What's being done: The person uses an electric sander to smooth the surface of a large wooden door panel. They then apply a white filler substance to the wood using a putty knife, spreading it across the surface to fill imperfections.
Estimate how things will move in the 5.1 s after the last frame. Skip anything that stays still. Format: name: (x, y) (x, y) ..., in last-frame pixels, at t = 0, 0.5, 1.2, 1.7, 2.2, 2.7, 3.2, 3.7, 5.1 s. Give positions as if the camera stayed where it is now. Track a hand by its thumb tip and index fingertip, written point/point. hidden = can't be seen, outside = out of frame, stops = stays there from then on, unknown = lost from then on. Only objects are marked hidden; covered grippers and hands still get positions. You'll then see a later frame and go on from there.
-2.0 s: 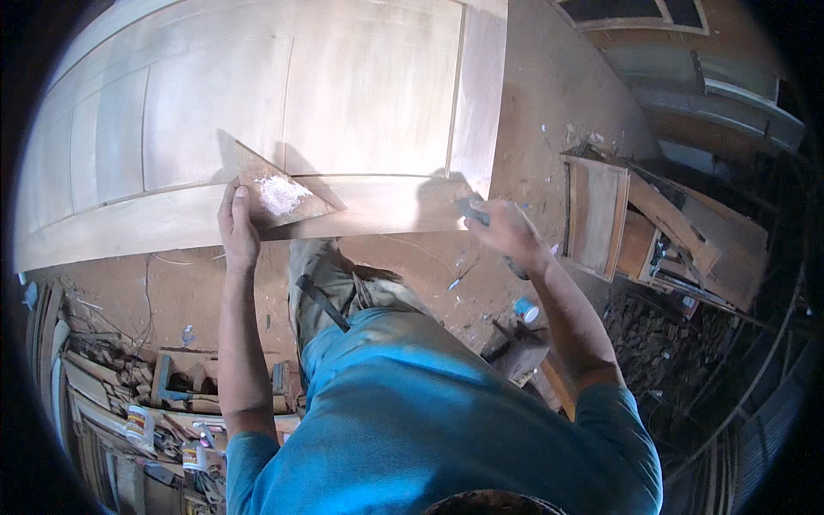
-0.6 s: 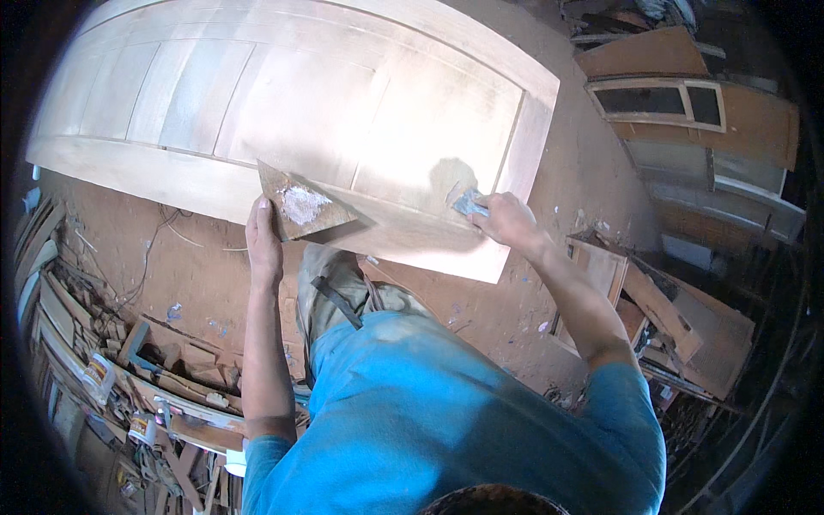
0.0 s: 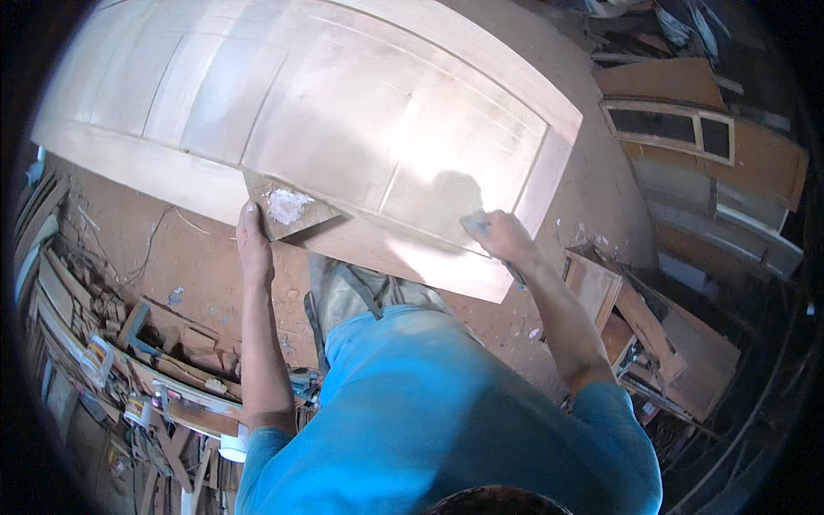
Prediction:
triangular wooden board with filler: (286, 207) (269, 226) (268, 238) (266, 240) (266, 239) (251, 243) (226, 307) (140, 319) (80, 192)
putty knife with dark handle: (492, 241) (436, 204) (417, 184) (425, 170) (428, 188) (370, 259) (303, 307) (185, 341) (109, 156)
left hand: (250, 204)/(267, 197) (235, 235)/(250, 219) (234, 254)/(246, 234) (235, 256)/(245, 237) (234, 252)/(245, 232) (219, 266)/(228, 238) (210, 328)/(215, 296) (135, 342)/(138, 319) (65, 204)/(77, 193)
right hand: (472, 234)/(478, 230) (419, 209)/(421, 181) (410, 195)/(399, 177) (411, 179)/(412, 165) (389, 179)/(403, 167) (340, 247)/(347, 253) (274, 309)/(295, 311) (165, 342)/(184, 342) (107, 155)/(104, 154)

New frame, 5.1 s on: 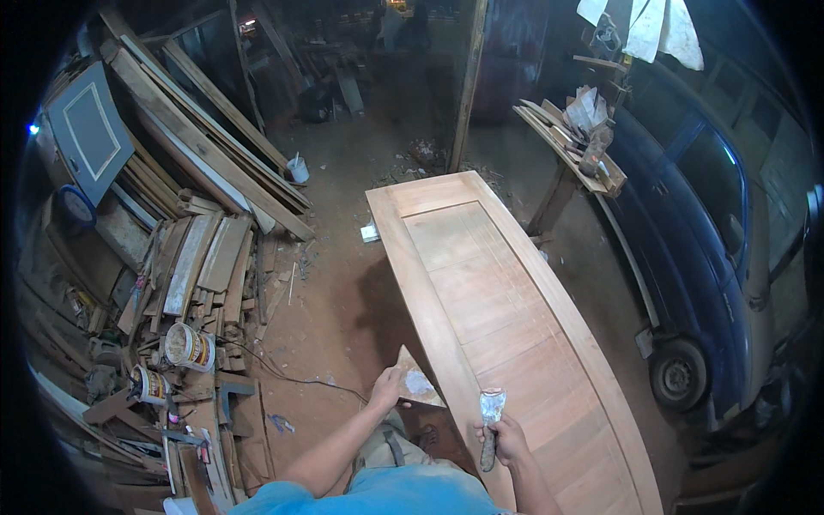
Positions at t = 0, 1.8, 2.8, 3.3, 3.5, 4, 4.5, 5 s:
triangular wooden board with filler: (416, 381) (392, 222) (407, 236) (422, 256) (419, 263) (427, 296) stops
putty knife with dark handle: (489, 427) (415, 235) (454, 289) (438, 293) (434, 288) (443, 304) (442, 294) (439, 306)
left hand: (399, 368)/(405, 370) (385, 193)/(398, 210) (396, 207)/(409, 221) (413, 238)/(420, 244) (406, 248)/(417, 254) (416, 277)/(427, 288) (409, 276)/(415, 286) (411, 281)/(416, 295)
right hand: (490, 426)/(483, 417) (421, 249)/(407, 226) (455, 274)/(448, 292) (437, 276)/(432, 294) (434, 270)/(429, 289) (444, 310)/(444, 293) (445, 300)/(436, 290) (439, 311)/(430, 302)

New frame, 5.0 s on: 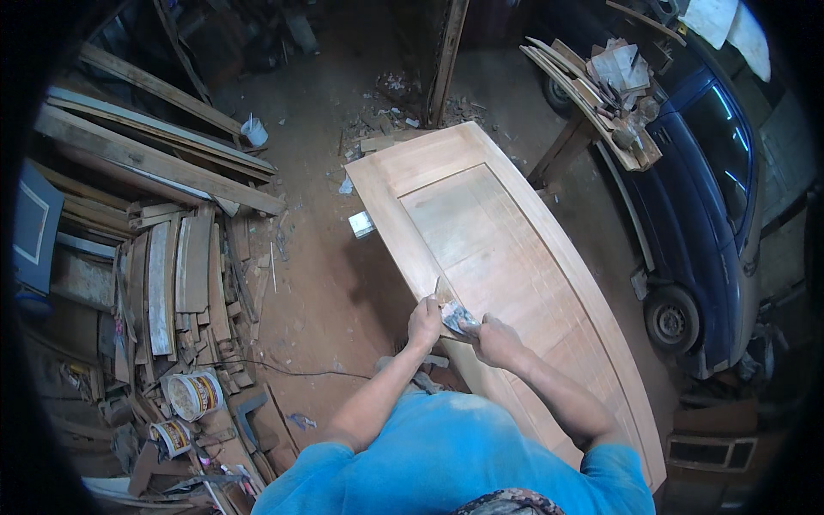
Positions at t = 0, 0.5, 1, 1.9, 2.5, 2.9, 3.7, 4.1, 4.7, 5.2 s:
triangular wooden board with filler: (448, 312) (448, 311) (451, 309) (447, 303) (453, 301) (457, 302) (479, 357) (475, 352) stops
putty knife with dark handle: (474, 330) (470, 327) (481, 336) (472, 329) (487, 334) (511, 355) (557, 428) (569, 446) (587, 440) (618, 453)
left hand: (431, 296)/(436, 304) (431, 296)/(436, 299) (435, 290)/(437, 291) (433, 289)/(439, 294) (435, 283)/(437, 291) (443, 283)/(444, 290) (472, 333)/(469, 333) (393, 347)/(391, 356) (380, 407)/(374, 413) (390, 407)/(382, 411)
right hand: (475, 337)/(461, 324) (466, 335)/(459, 320) (485, 345)/(473, 329) (478, 338)/(462, 323) (488, 342)/(476, 326) (505, 356)/(499, 348) (560, 424)/(554, 419) (574, 440)/(568, 436) (592, 430)/(583, 428) (627, 443)/(614, 447)

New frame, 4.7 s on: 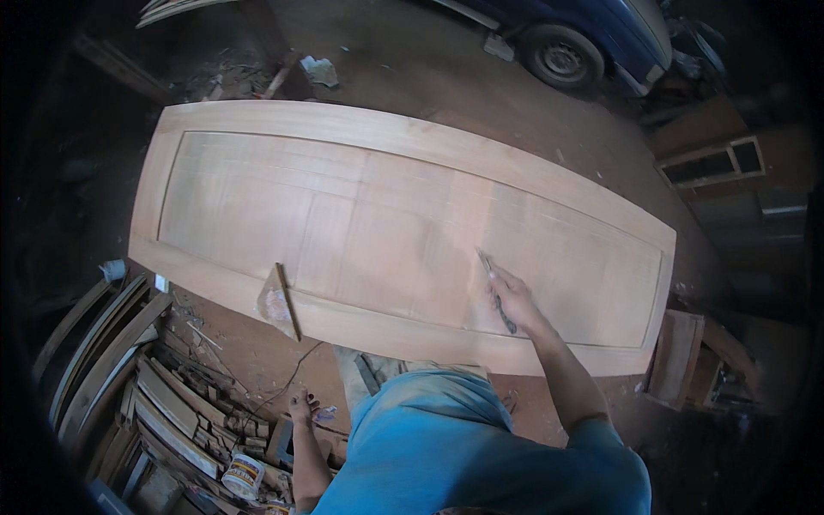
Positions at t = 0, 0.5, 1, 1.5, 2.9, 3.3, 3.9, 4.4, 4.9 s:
putty knife with dark handle: (496, 288) (565, 269) (579, 311) (559, 328) (563, 310) (565, 323) (600, 302) (621, 269) (620, 264)
left hand: (302, 387)/(305, 394) (302, 385)/(303, 391) (297, 375)/(297, 382) (299, 369)/(299, 374) (313, 375)/(313, 382) (311, 374)/(310, 380) (295, 371)/(294, 377) (284, 366)/(283, 376) (290, 365)/(288, 372)
right hand: (491, 275)/(483, 275) (569, 251)/(555, 262) (588, 293)/(574, 301) (560, 315)/(558, 311) (548, 299)/(553, 290) (549, 308)/(552, 307) (586, 286)/(590, 276) (616, 265)/(621, 259) (615, 257)/(616, 254)

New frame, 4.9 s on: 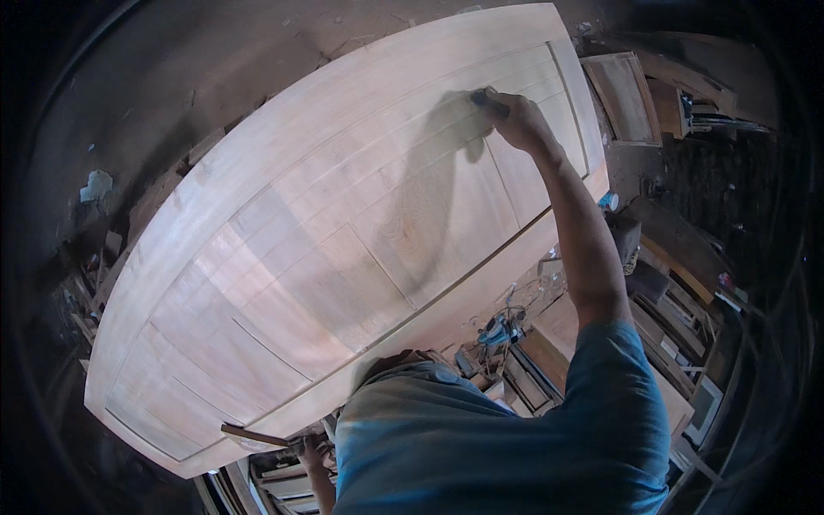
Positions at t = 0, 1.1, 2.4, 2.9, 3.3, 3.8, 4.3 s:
putty knife with dark handle: (500, 113) (512, 119) (533, 66) (506, 81) (412, 81) (398, 56) (431, 48)
left hand: (302, 435)/(308, 435) (312, 428)/(316, 430) (311, 430)/(318, 433) (319, 426)/(326, 427) (327, 432)/(333, 433) (326, 426)/(333, 425) (336, 421)/(344, 422)
right hand: (485, 111)/(486, 99) (478, 107)/(486, 108) (497, 48)/(516, 64) (466, 62)/(480, 69) (386, 71)/(389, 47) (381, 67)/(378, 54) (404, 65)/(414, 50)

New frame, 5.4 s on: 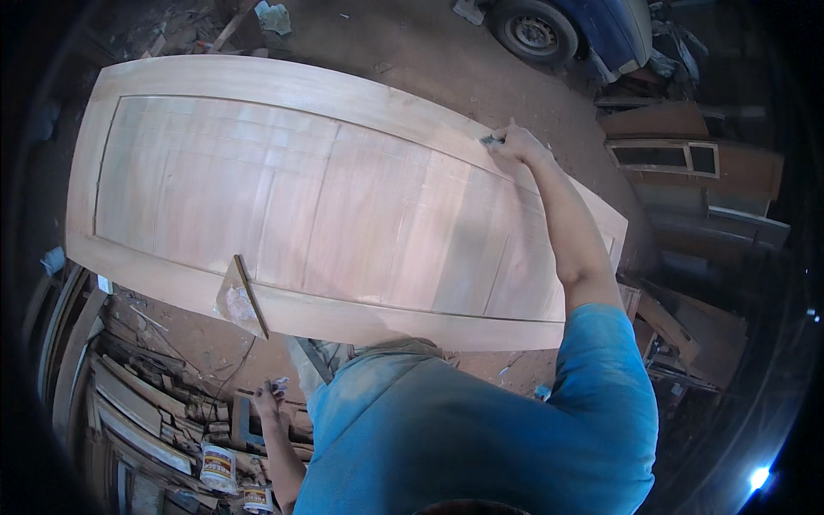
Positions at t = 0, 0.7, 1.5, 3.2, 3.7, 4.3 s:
triangular wooden board with filler: (239, 300) (240, 301) (251, 294) (169, 349) (140, 354) (124, 367)
putty knife with dark handle: (501, 143) (479, 240) (313, 317) (253, 347) (222, 348) (185, 356)
left hand: (264, 378)/(269, 385) (237, 302)/(200, 300) (283, 305)/(242, 294) (150, 351)/(156, 323) (129, 361)/(129, 333) (113, 370)/(112, 340)
right hand: (491, 147)/(497, 140) (475, 215)/(462, 219) (289, 337)/(290, 312) (237, 343)/(240, 343) (206, 343)/(221, 348) (173, 354)/(189, 360)

